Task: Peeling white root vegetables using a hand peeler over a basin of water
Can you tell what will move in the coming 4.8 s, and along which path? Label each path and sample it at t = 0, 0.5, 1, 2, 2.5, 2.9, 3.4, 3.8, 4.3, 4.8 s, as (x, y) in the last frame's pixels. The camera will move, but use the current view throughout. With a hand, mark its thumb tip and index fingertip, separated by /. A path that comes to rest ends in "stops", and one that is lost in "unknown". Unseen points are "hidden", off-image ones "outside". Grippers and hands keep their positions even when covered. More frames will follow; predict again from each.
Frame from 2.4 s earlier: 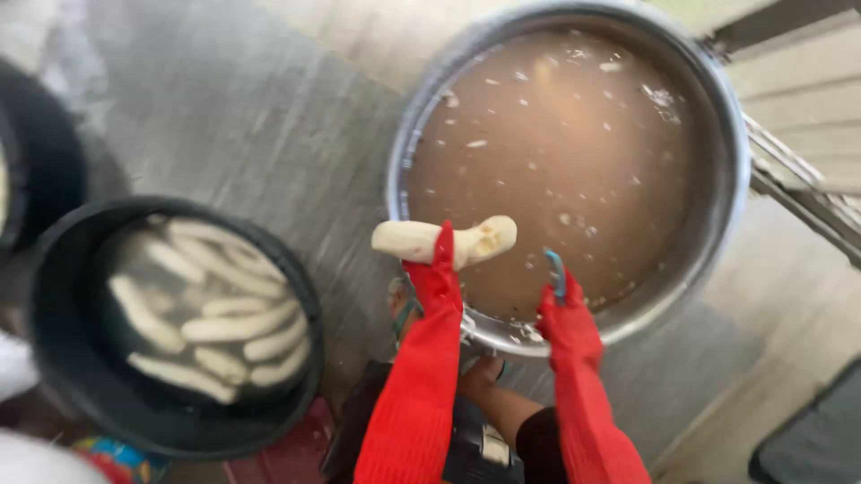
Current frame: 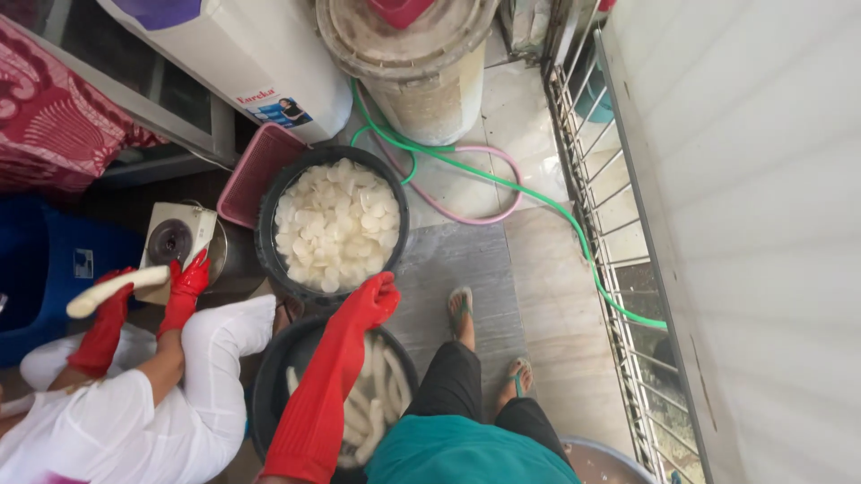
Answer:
left hand: (398, 298)/(392, 276) (421, 82)/(427, 92) (470, 116)/(471, 117) (585, 302)/(585, 288) (608, 436)/(620, 419) outside outside outside outside outside

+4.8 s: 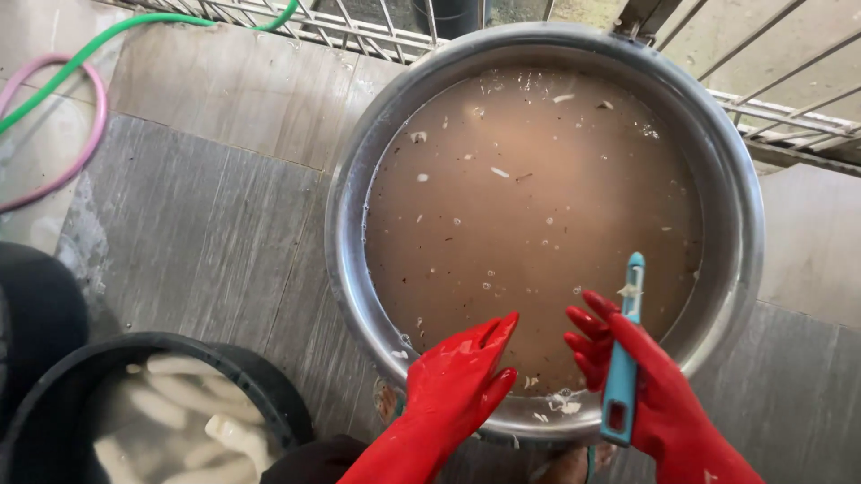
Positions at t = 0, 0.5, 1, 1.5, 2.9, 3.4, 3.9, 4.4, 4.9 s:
blue hand peeler: (627, 347) (679, 355) (742, 366) (729, 377) (574, 356) (581, 328) (559, 319) (568, 345) (548, 384)
short white root with brown spots: hidden hidden hidden hidden (491, 300) (459, 281) (499, 311) (521, 364) (523, 445)
left hand: (511, 372)/(512, 315) (505, 300)/(471, 246) (464, 246)/(448, 216) (492, 294)/(488, 297) (512, 324)/(487, 293) (459, 291)/(447, 273) (516, 322)/(489, 311) (508, 347)/(513, 343) (576, 453)/(576, 400)
right hand: (613, 319)/(588, 298) (673, 325)/(640, 293) (739, 349)/(696, 311) (722, 352)/(685, 310) (554, 354)/(557, 334) (570, 317)/(577, 325) (551, 299)/(542, 296) (535, 330)/(542, 325) (523, 398)/(532, 372)

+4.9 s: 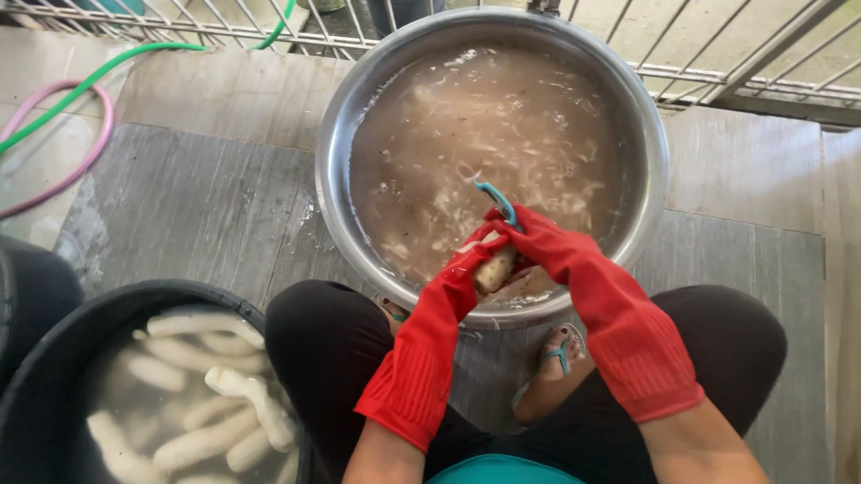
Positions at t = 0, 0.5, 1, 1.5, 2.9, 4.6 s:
blue hand peeler: (509, 218) (525, 253) (493, 258) (510, 248) (503, 265) (535, 230)
short white root with brown spots: (495, 266) (477, 249) (473, 252) (492, 263) (480, 259) (496, 265)
left hand: (530, 236)/(530, 218) (473, 215)/(458, 216) (465, 218)/(461, 222) (459, 260)/(452, 247) (461, 235)/(487, 246) (498, 231)/(507, 248)
right hand: (488, 220)/(497, 224) (497, 234)/(494, 247) (486, 274)/(497, 274) (513, 267)/(519, 269) (507, 281)/(513, 280) (524, 256)/(531, 259)

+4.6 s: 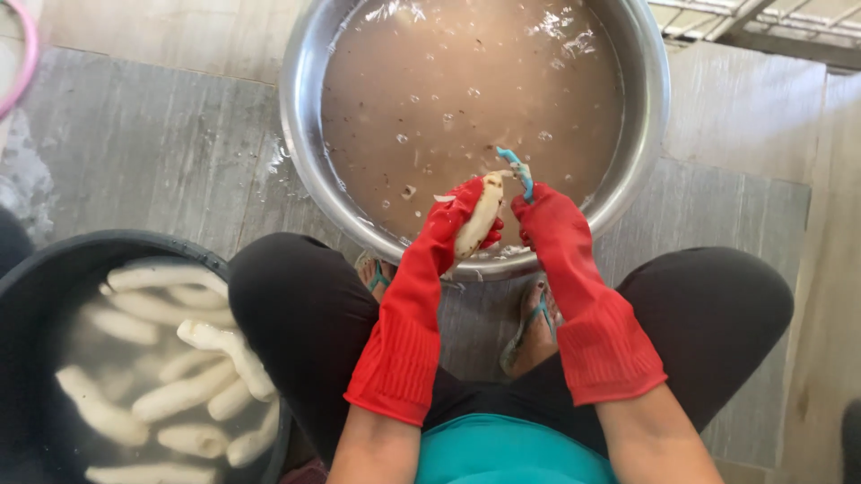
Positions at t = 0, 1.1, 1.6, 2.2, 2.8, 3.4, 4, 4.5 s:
blue hand peeler: (522, 176) (511, 201) (501, 207) (515, 200) (495, 215) (518, 192) (489, 214) (519, 196)
short white root with brown spots: (480, 215) (484, 226) (474, 232) (480, 226) (471, 224) (475, 219) (471, 227) (480, 228)
left hand: (484, 177)/(493, 196) (487, 191)/(498, 195) (478, 195)/(482, 201) (477, 197)/(485, 204) (462, 229)/(472, 250) (470, 183)/(488, 205) (415, 193)/(419, 220) (414, 217)/(413, 241)
right hand: (510, 205)/(517, 208) (491, 212)/(504, 216) (495, 239)/(506, 236) (511, 220)/(515, 235) (497, 234)/(503, 242) (501, 211)/(515, 223) (496, 224)/(500, 231) (506, 211)/(515, 224)

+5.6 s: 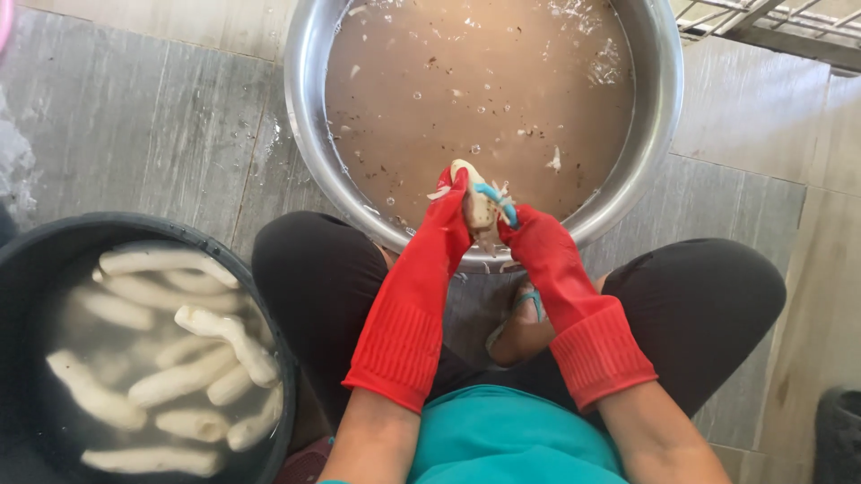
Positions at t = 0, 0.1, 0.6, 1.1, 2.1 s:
blue hand peeler: (502, 204) (494, 207) (507, 200) (488, 214) (522, 188)
left hand: (464, 166)/(460, 165) (462, 162)/(459, 158) (444, 164)/(450, 181) (438, 211)/(433, 201) (471, 176)/(478, 193)
right hand: (501, 222)/(504, 224) (497, 223)/(500, 225) (503, 226)/(501, 225) (489, 225)/(498, 230) (518, 208)/(519, 224)

